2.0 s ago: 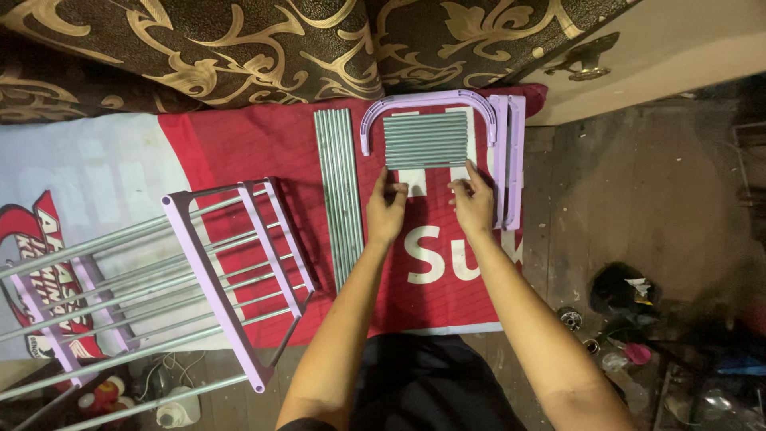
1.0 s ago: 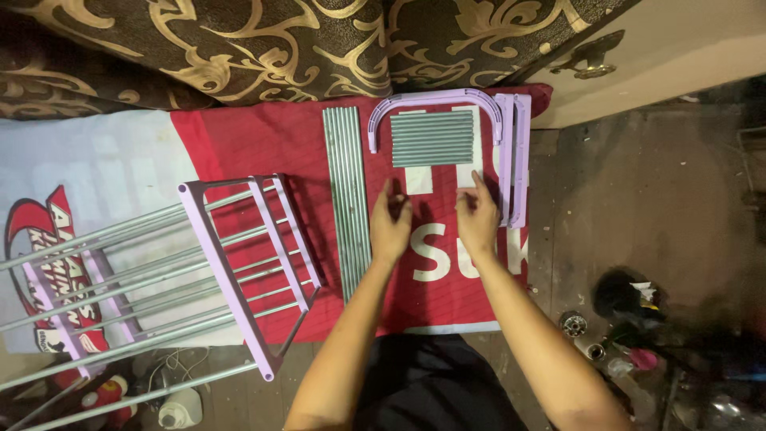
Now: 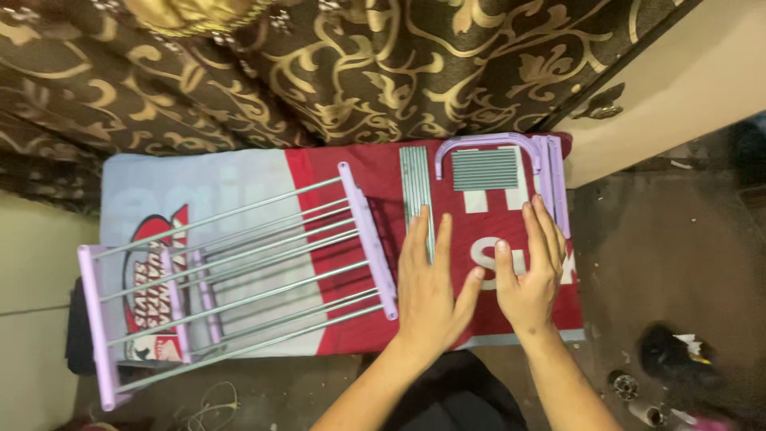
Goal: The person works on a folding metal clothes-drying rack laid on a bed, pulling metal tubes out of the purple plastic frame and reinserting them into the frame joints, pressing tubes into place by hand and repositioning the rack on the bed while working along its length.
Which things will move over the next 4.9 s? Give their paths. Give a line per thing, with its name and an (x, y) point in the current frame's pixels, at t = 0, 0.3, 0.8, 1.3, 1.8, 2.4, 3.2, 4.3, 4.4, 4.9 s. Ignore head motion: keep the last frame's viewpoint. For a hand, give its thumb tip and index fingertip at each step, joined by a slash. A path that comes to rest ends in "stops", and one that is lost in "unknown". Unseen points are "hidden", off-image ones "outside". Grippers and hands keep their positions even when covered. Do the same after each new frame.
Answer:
purple plastic rack with metal tubes: (245, 275) (245, 275) (245, 275) (268, 271) (288, 267) (278, 251) (269, 250) (261, 250) stops
long metal tube: (249, 348) (249, 348) (249, 348) (249, 348) (249, 348) (249, 348) (249, 348) (242, 321) stops
left hand: (478, 272)/(444, 216) (363, 288)/(320, 239) (293, 293)/(240, 254) (261, 297)/(202, 263) (242, 315)/(212, 255) (221, 283)/(215, 231) (221, 282)/(200, 220) (344, 319)/(335, 315) stops
right hand: (501, 243)/(527, 207) (439, 270)/(462, 234) (390, 275)/(410, 235) (384, 264)/(403, 221) (411, 254)/(415, 242) (404, 266)/(409, 251) (398, 258)/(399, 250) (412, 305)/(384, 307) (410, 305)/(387, 314) (411, 306)/(387, 314)

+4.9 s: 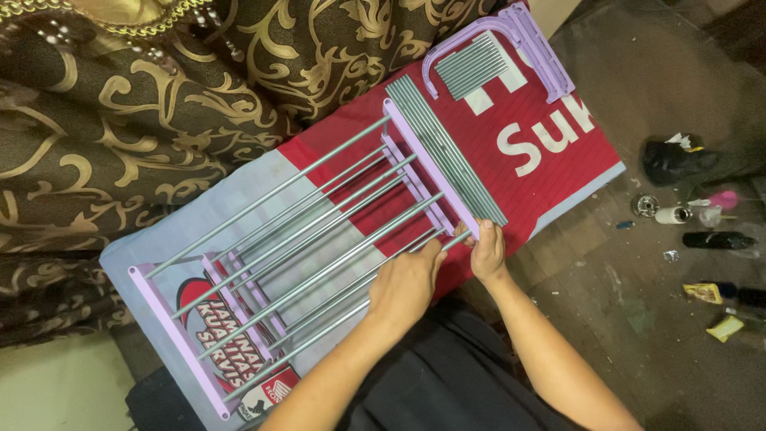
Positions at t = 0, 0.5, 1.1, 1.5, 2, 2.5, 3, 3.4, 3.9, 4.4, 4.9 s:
left hand: (443, 258)/(430, 262) (444, 260)/(429, 263) (441, 261)/(429, 264) (446, 257)/(437, 255) (447, 249)/(442, 261) (466, 245)/(457, 234) (463, 244)/(457, 231) (464, 246)/(460, 231) (464, 244)/(458, 232) (466, 245)/(460, 236) (429, 273)/(421, 259)
right hand: (488, 215)/(464, 238) (488, 216)/(470, 241) (487, 217)/(461, 237) (489, 216)/(467, 238) (486, 219)/(467, 242) (486, 218)/(453, 223) (487, 217)/(454, 227) (488, 216)/(453, 224) (483, 214)/(454, 231) (485, 215)/(453, 220) (490, 214)/(468, 221)

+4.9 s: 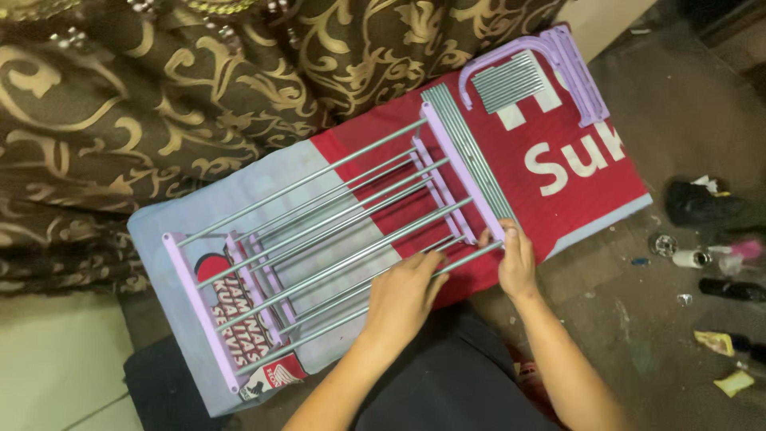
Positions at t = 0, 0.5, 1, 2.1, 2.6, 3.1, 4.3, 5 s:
purple plastic rack with metal tubes: (335, 243) (337, 242) (369, 221) (373, 211) stops
long metal tube: (363, 311) (375, 306) (377, 301) (389, 294) (391, 289) stops
left hand: (447, 276)/(440, 262) (312, 326)/(303, 320) (252, 355)/(259, 328) (276, 336)/(306, 316) stops
right hand: (512, 227)/(488, 232) (439, 245)/(440, 233) (352, 299)/(353, 289) (348, 315)/(364, 299) (350, 311)/(371, 303) (347, 313)/(373, 306) (347, 308)/(375, 301) (352, 315)/(373, 303)

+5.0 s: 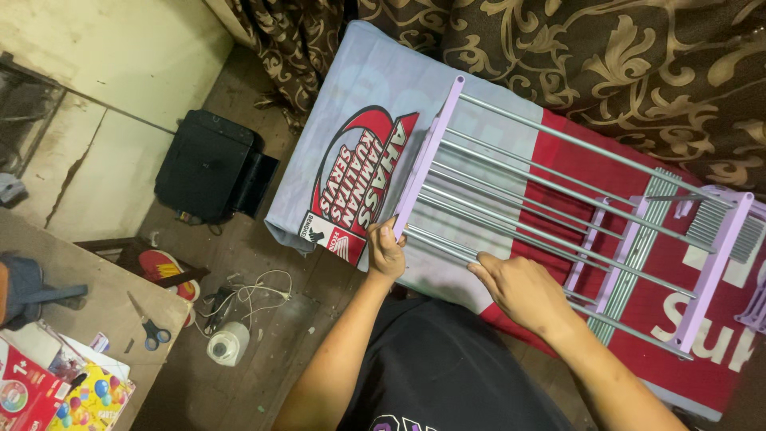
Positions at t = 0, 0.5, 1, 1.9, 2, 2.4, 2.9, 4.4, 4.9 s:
purple plastic rack with metal tubes: (559, 213) (559, 212) (559, 212) (558, 213) (557, 212) (557, 212) (558, 213) (541, 220) (541, 220)
long metal tube: (541, 292) (542, 291) (549, 307) (541, 319) (549, 312) (544, 299) (543, 279) (515, 239) (600, 255)
left hand: (387, 224)/(405, 231) (385, 224)/(406, 229) (384, 225)/(404, 231) (386, 225)/(405, 229) (385, 225)/(405, 230) (385, 224)/(406, 228) (384, 224)/(405, 227) (512, 228)/(510, 198) (560, 265)/(571, 249)
right hand: (472, 270)/(486, 276) (472, 269)/(482, 276) (470, 271)/(481, 286) (466, 275)/(479, 293) (470, 275)/(485, 288) (471, 269)/(484, 272) (478, 262)/(489, 260) (517, 272)/(500, 269) (594, 265)/(587, 246)

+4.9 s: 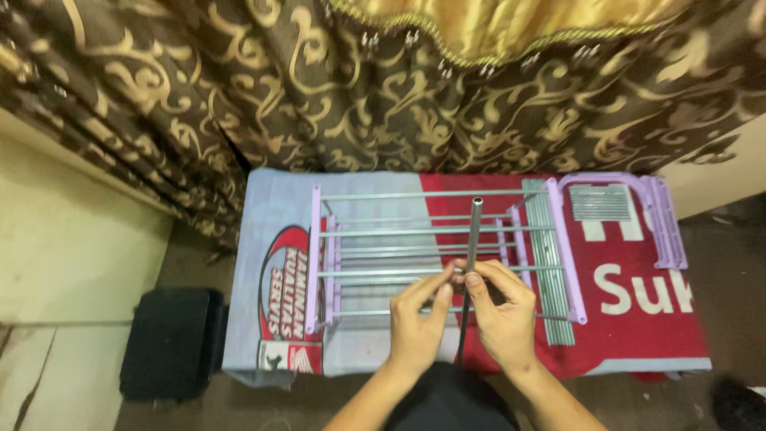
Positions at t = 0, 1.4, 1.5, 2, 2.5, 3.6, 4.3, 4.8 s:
long metal tube: (470, 266) (539, 253) (548, 257) (667, 272) (639, 239) (543, 239) (539, 254) (540, 252)
left hand: (449, 287)/(452, 271) (500, 365)/(508, 351) (502, 372)/(509, 354) (592, 398)/(599, 382) (599, 350)/(594, 328) (537, 296)/(533, 276) (533, 303)/(525, 284) (536, 309)/(524, 287)
right hand: (466, 276)/(460, 263) (536, 224)/(554, 223) (553, 226)/(567, 224) (679, 262)/(679, 243) (638, 230)/(637, 215) (559, 291)/(558, 276) (557, 293)/(557, 271) (558, 306)/(560, 273)

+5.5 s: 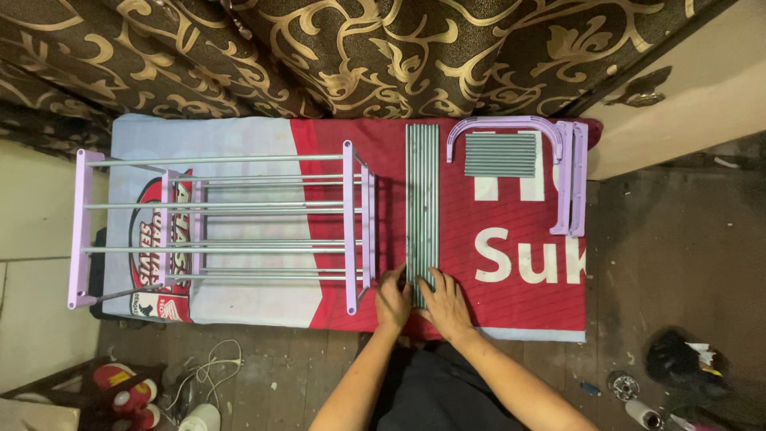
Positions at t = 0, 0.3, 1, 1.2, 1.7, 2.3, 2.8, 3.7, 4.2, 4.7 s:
left hand: (411, 278)/(404, 252) (412, 277)/(406, 250) (420, 267)/(406, 234) (421, 269)/(407, 234) (413, 272)/(413, 242) (419, 273)/(413, 238) (437, 291)/(431, 252) (440, 288)/(430, 251) (448, 305)/(434, 263) (357, 295)/(311, 271)
right hand: (413, 308)/(409, 266) (412, 308)/(409, 264) (428, 261)/(430, 227) (428, 261)/(430, 227) (428, 261)/(431, 227) (425, 263)/(432, 229) (435, 267)/(428, 244) (438, 272)/(442, 244) (459, 266)/(471, 231) (423, 290)/(437, 245)

